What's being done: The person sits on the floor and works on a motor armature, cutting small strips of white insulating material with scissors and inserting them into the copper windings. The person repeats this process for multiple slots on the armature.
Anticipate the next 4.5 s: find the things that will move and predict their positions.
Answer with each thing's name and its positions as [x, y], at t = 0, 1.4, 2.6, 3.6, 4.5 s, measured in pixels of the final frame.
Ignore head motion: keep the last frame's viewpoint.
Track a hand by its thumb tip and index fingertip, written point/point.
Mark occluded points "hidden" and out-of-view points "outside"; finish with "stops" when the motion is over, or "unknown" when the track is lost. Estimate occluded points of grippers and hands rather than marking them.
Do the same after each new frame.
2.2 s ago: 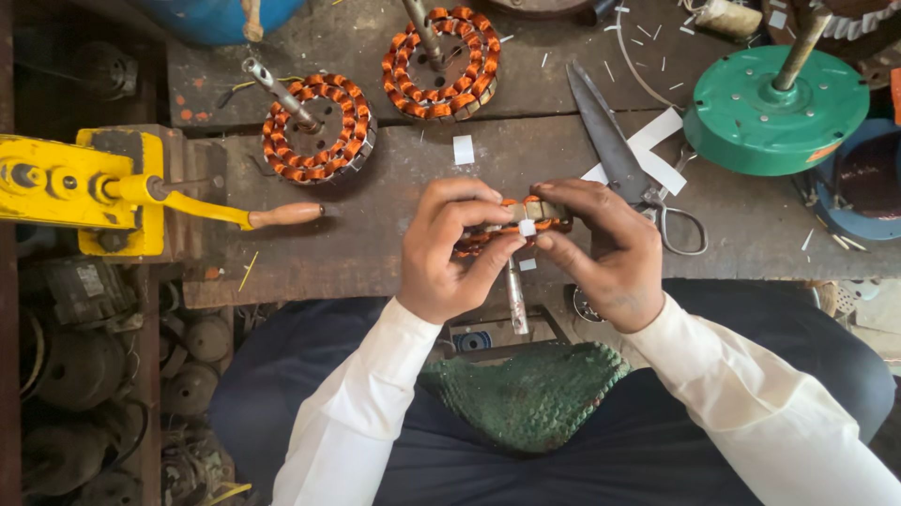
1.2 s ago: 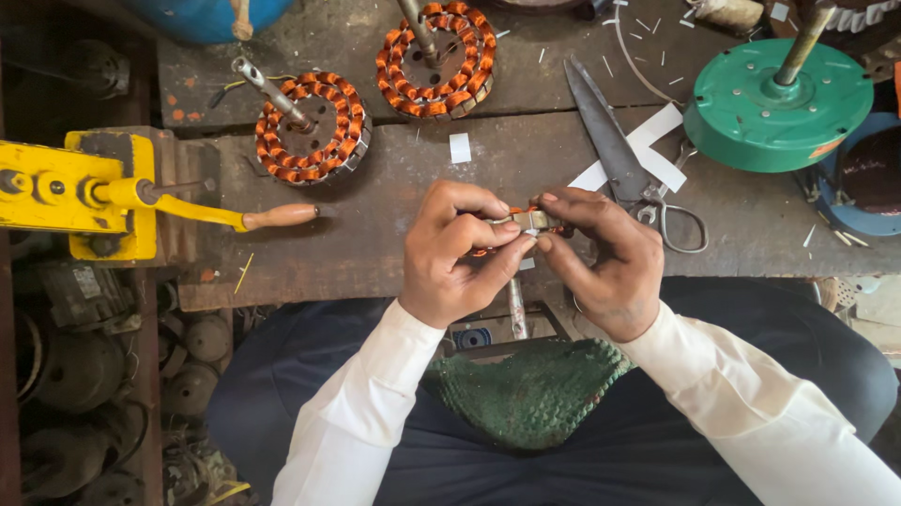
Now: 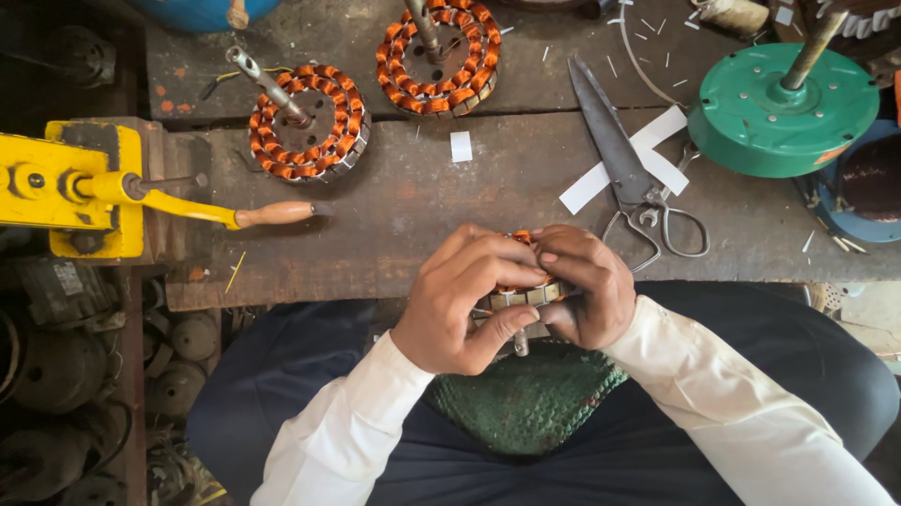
copper-wound motor armature with shaft: [521, 288] [505, 229] [484, 219] [514, 233] [501, 232]
left hand: [541, 314]/[531, 279] [500, 246]/[473, 197] [521, 272]/[471, 214] [496, 258]/[518, 202] [498, 246]/[487, 200]
right hand: [529, 311]/[552, 256] [513, 255]/[526, 202] [487, 330]/[522, 230] [529, 253]/[541, 237] [538, 253]/[535, 238]

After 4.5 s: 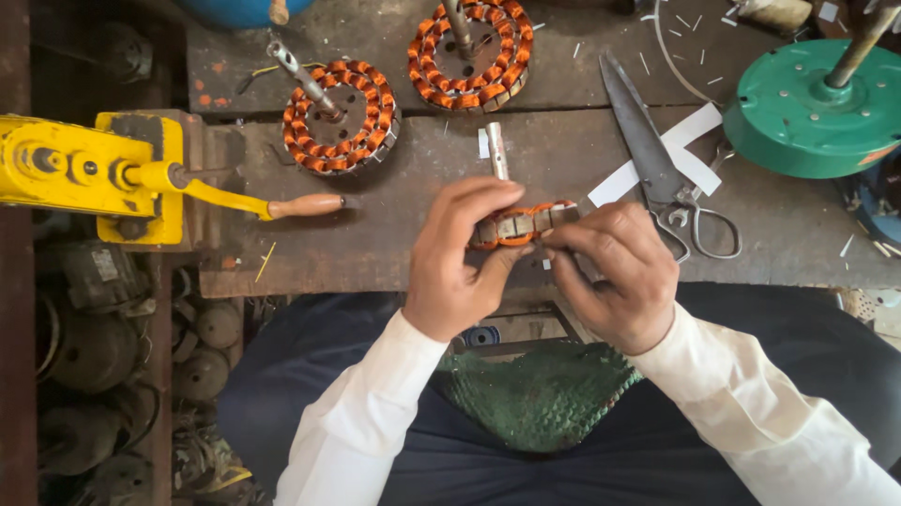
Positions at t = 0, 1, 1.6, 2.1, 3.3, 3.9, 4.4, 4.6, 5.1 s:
copper-wound motor armature with shaft: [521, 226] [505, 185] [505, 187] [485, 198] stops
large metal scissors: [660, 181] [660, 181] [660, 181] [660, 181] [660, 181] [655, 184] [806, 152] [887, 177] [559, 258]
long white insulating strip: [662, 142] [662, 142] [662, 142] [662, 142] [662, 142] [677, 156] [634, 168] [626, 99] [491, 41]
short white insulating strip: [697, 170] [697, 170] [678, 161] [672, 158] hidden [730, 170] stops
left hand: [518, 241]/[508, 194] [485, 176]/[471, 158] [487, 180]/[468, 147] [390, 169]/[390, 149] [404, 192]/[391, 182] [619, 259]/[636, 223] [611, 216]/[637, 195] [620, 192]/[630, 126] [512, 153]/[479, 36]
right hand: [558, 248]/[555, 233] [724, 155]/[715, 134] [692, 185]/[680, 155] [685, 174]/[679, 156] [718, 147]/[712, 122] [663, 232]/[683, 170] [781, 212]/[838, 125] outside/[797, 176] [560, 356]/[528, 269]

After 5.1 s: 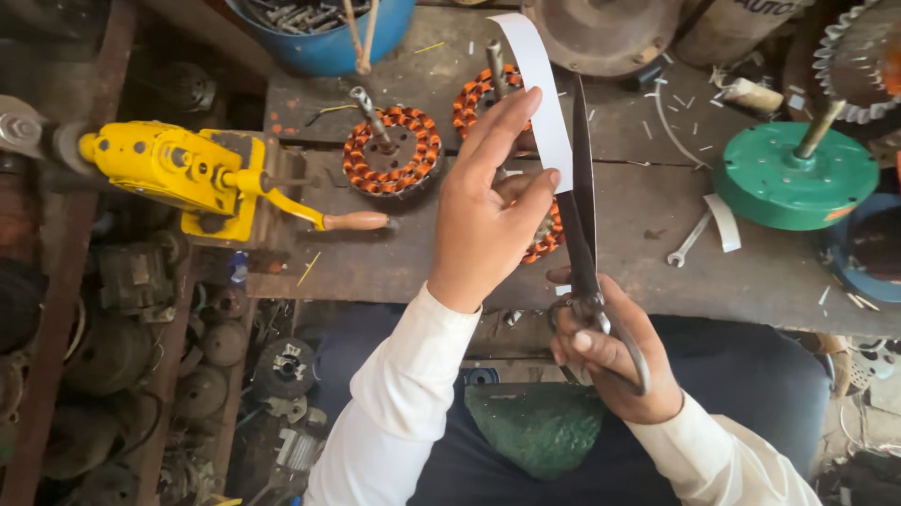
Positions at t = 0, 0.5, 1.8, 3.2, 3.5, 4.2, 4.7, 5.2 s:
large metal scissors: [584, 267] [613, 258] outside [626, 291] [626, 291] [628, 287] [648, 283] [691, 272]
long white insulating strip: [543, 98] [542, 111] [663, 212] stops
short white insulating strip: [724, 222] [724, 222] [727, 236] [594, 165] [597, 167] [610, 176] [641, 203] [645, 198]
left hand: [555, 177]/[542, 90] [548, 181]/[531, 98] [713, 251]/[723, 234] [597, 206]/[587, 146] [601, 210]/[593, 149] [613, 218]/[609, 154] [638, 244]/[643, 183] [627, 234]/[631, 194]
right hand: [583, 344]/[555, 280] [591, 326]/[586, 253] [838, 358]/[835, 272] [607, 358]/[597, 295] [606, 357]/[597, 293] [603, 350]/[598, 293] [621, 341]/[617, 298] [651, 327]/[651, 269]

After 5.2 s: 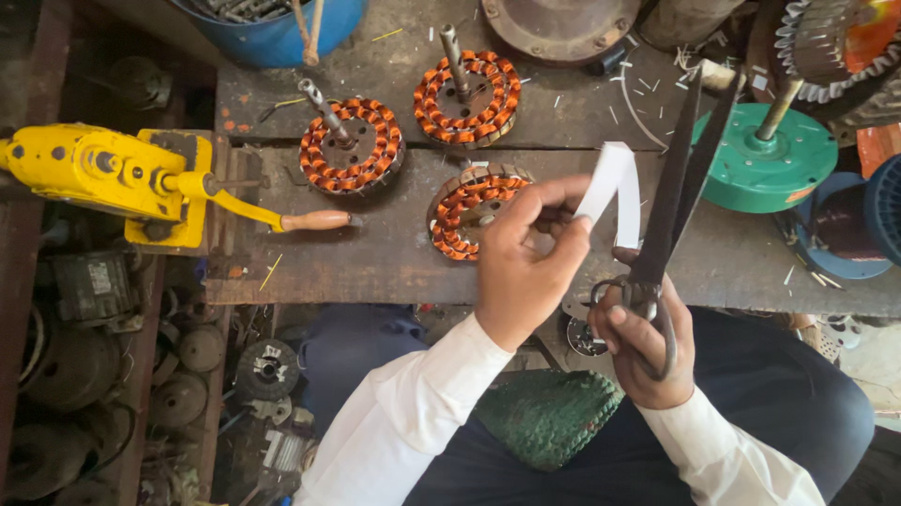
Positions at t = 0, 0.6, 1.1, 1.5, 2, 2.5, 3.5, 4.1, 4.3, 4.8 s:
large metal scissors: [653, 256] [605, 293] [613, 297] [610, 297] [610, 295] [630, 277] [572, 124] stops
short white insulating strip: [602, 183] [632, 190] [647, 205] [639, 206] [641, 206] hidden hidden [590, 188] stops
small white insulation piece: hidden hidden hidden hidden hidden [590, 218] [493, 148] [526, 180] [518, 173] [518, 179]
left hand: [587, 220]/[587, 179] [581, 209]/[584, 178] [595, 221]/[594, 201] [591, 224]/[592, 204] [590, 226]/[592, 206] [583, 223]/[587, 183] [484, 151]/[480, 131] [510, 184]/[516, 168] [505, 175]/[506, 162] [506, 179]/[503, 176]
right hand: [616, 313]/[616, 254] [586, 365]/[578, 301] [589, 361]/[583, 297] [583, 363]/[581, 301] [584, 362]/[583, 302] [595, 322]/[621, 263] [502, 155]/[508, 127] [539, 188]/[534, 177] [527, 179]/[536, 163] [530, 188]/[531, 176]

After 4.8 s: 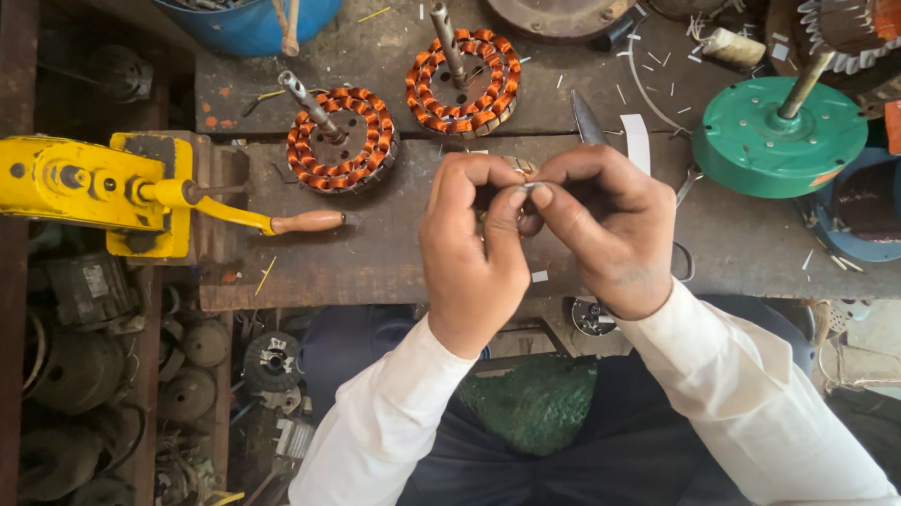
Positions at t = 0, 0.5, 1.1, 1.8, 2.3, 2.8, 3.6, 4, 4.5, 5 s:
copper-wound motor armature with shaft: [507, 204] [507, 204] [507, 204] [507, 204] [500, 217] [505, 217] [522, 234] [528, 234] [533, 234] [536, 234]
small white insulation piece: [528, 187] [550, 176] [556, 187] [552, 186] [549, 186] [528, 215] [541, 250] [545, 244] stops
left hand: [514, 188]/[511, 185] [543, 200]/[526, 160] [545, 191]/[548, 173] [525, 185]/[524, 186] [487, 186]/[458, 151] [512, 227]/[502, 190] [509, 259]/[523, 246] [527, 260]/[531, 249] [533, 262]/[532, 250] [540, 258]/[533, 252]
right hand: [541, 196]/[541, 183] [572, 175]/[567, 157] [566, 195]/[578, 188] [551, 202]/[559, 187] [560, 192]/[574, 181] [540, 231]/[544, 216] [568, 264]/[558, 248] [561, 259]/[562, 245] [569, 264]/[564, 247] [569, 267]/[559, 246]

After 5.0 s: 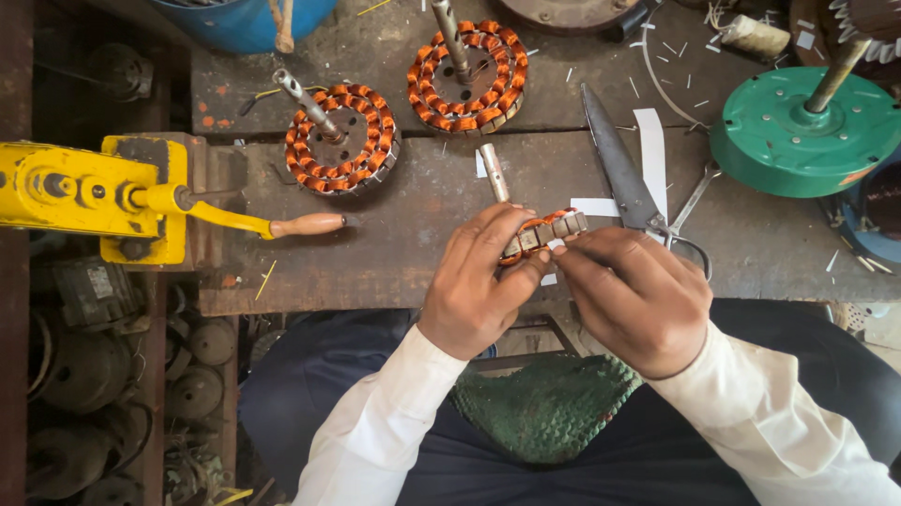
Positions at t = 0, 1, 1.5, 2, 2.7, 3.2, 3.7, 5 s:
left hand: [545, 258]/[536, 252] [543, 262]/[533, 252] [511, 258]/[530, 235] [520, 255]/[532, 244] [540, 265]/[548, 251] [544, 267]/[547, 251] [544, 264]/[545, 252] [530, 240]/[529, 233]
right hand: [574, 267]/[564, 246] [583, 261]/[565, 240] [568, 262]/[567, 246] [572, 258]/[574, 247] [583, 263]/[578, 249] [581, 266]/[580, 250] [578, 264]/[577, 247] [575, 246]/[563, 229]

